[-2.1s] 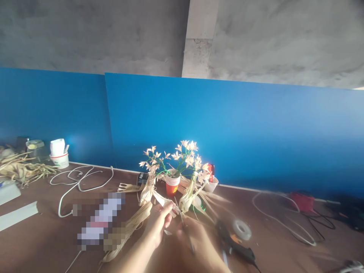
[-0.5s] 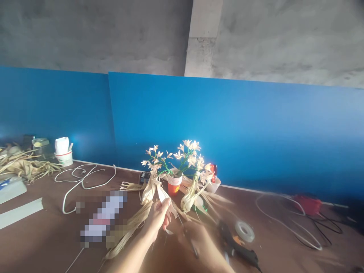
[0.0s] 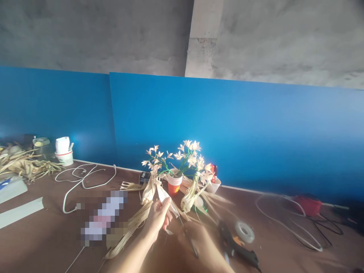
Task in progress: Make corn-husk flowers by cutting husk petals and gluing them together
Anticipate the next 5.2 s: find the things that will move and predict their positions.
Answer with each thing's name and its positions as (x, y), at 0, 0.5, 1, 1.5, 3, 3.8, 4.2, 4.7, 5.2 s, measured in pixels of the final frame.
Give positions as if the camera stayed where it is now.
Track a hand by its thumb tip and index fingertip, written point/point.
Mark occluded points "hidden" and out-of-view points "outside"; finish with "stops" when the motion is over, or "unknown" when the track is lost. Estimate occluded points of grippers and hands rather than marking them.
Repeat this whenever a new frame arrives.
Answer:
left hand: (173, 196)/(170, 213) (173, 195)/(169, 216) (172, 194)/(169, 219) (171, 196)/(166, 220) (170, 194)/(164, 219) (169, 195)/(164, 214) (170, 194)/(163, 207) stops
right hand: (178, 235)/(182, 241) (176, 237)/(182, 243) (177, 240)/(182, 246) (178, 241)/(183, 247) (183, 248)/(186, 251) (181, 248)/(187, 250) (183, 248)/(186, 250) (182, 247)/(185, 250) (179, 243)/(183, 246)

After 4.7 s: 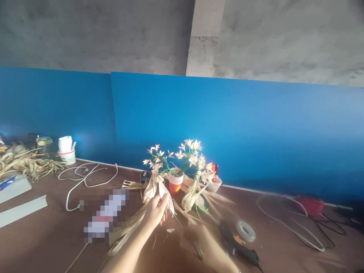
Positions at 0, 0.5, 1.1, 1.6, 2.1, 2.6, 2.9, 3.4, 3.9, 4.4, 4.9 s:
scissors with dark handles: (187, 234) (187, 232) (188, 231) (189, 229) (191, 230) (190, 233) (190, 232) (190, 232) (194, 227) (196, 216) (202, 216)
pale corn husk piece: (166, 196) (165, 195) (167, 199) (168, 199) (165, 199) (167, 199) (167, 198) (169, 199) (167, 199) (175, 205) (172, 205)
left hand: (170, 193)/(165, 206) (169, 192)/(167, 205) (170, 192)/(171, 207) (174, 198)/(172, 208) (168, 196)/(165, 205) (170, 199)/(169, 205) (172, 201)/(170, 208) (173, 202)/(169, 209) (173, 201)/(171, 205) (183, 212)/(184, 215) (180, 206)/(178, 212)
right hand: (183, 245)/(186, 249) (180, 241)/(184, 244) (180, 235)/(184, 240) (181, 234)/(185, 237) (185, 236)/(188, 241) (184, 239)/(188, 248) (182, 239)/(188, 250) (183, 241)/(187, 245) (185, 230)/(187, 233) (186, 220)/(188, 217) (191, 219)/(195, 217)

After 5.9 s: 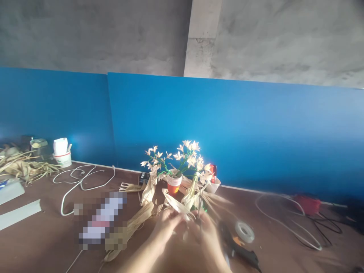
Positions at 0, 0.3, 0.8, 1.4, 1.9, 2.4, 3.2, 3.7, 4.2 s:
scissors with dark handles: (199, 215) (188, 226) (185, 230) (188, 226) (187, 227) (187, 229) (186, 230) (187, 232) (187, 236)
pale corn husk piece: (177, 206) (165, 194) (160, 194) (169, 199) (169, 200) (170, 200) stops
left hand: (187, 212)/(185, 217) (172, 198)/(170, 206) (169, 198)/(166, 203) (179, 206)/(176, 208) (176, 206)/(174, 207) (175, 207)/(171, 208) (175, 206)/(171, 210) (173, 201)/(170, 205) (172, 201)/(170, 207)
right hand: (188, 218)/(192, 217) (179, 229)/(180, 231) (177, 235)/(178, 242) (178, 229)/(182, 240) (178, 232)/(181, 240) (179, 233)/(179, 239) (176, 233)/(178, 241) (177, 234)/(182, 244) (179, 241)/(186, 250)

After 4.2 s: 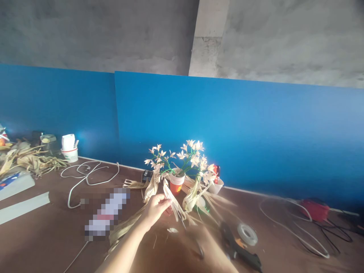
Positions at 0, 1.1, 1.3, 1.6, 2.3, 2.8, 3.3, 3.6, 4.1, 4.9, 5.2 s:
left hand: (175, 199)/(172, 205) (175, 200)/(170, 210) (176, 203)/(171, 211) (172, 199)/(169, 208) (172, 199)/(170, 210) (170, 199)/(169, 209) (172, 199)/(168, 208) (171, 198)/(166, 205) (170, 196)/(165, 203) (172, 197)/(168, 204) (171, 198)/(168, 204)
right hand: (181, 238)/(188, 248) (179, 243)/(184, 252) (178, 244)/(182, 253) (178, 244)/(177, 249) (176, 239)/(180, 246) (177, 238)/(179, 245) (178, 236)/(185, 250) (180, 243)/(185, 252) (179, 238)/(186, 251) (183, 241)/(184, 248) (179, 237)/(184, 245)

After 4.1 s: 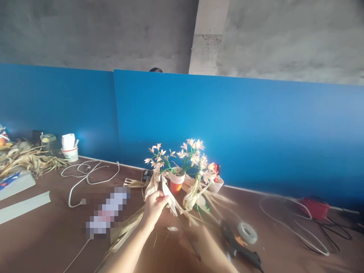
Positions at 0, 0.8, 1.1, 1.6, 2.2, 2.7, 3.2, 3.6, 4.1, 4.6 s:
left hand: (170, 195)/(165, 202) (172, 196)/(168, 203) (172, 196)/(168, 203) (172, 197)/(170, 203) (174, 197)/(171, 200) (174, 197)/(172, 201) (167, 193)/(165, 197) (171, 197)/(169, 201) (174, 200)/(173, 205) (170, 199)/(169, 204)
right hand: (179, 236)/(186, 249) (184, 239)/(184, 246) (179, 236)/(184, 243) (180, 233)/(184, 241) (179, 231)/(184, 241) (180, 230)/(184, 240) (185, 240)/(184, 245) (184, 244)/(185, 252) (185, 242)/(187, 251) (183, 238)/(188, 250)

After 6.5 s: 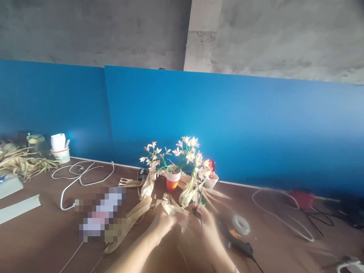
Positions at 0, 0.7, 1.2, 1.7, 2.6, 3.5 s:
scissors with dark handles: (199, 209) (184, 224) (182, 219) (194, 210) (181, 224) (182, 223)
pale corn husk piece: (174, 207) (168, 205) (165, 204) (172, 207) (168, 196) (169, 198)
left hand: (187, 212)/(183, 216) (176, 201)/(175, 209) (174, 199)/(173, 205) (188, 221)/(185, 216) (173, 195)/(172, 202) (173, 198)/(173, 200)
right hand: (189, 212)/(190, 210) (176, 226)/(173, 228) (177, 222)/(182, 235) (183, 216)/(185, 214) (173, 228)/(174, 231) (175, 224)/(174, 230)

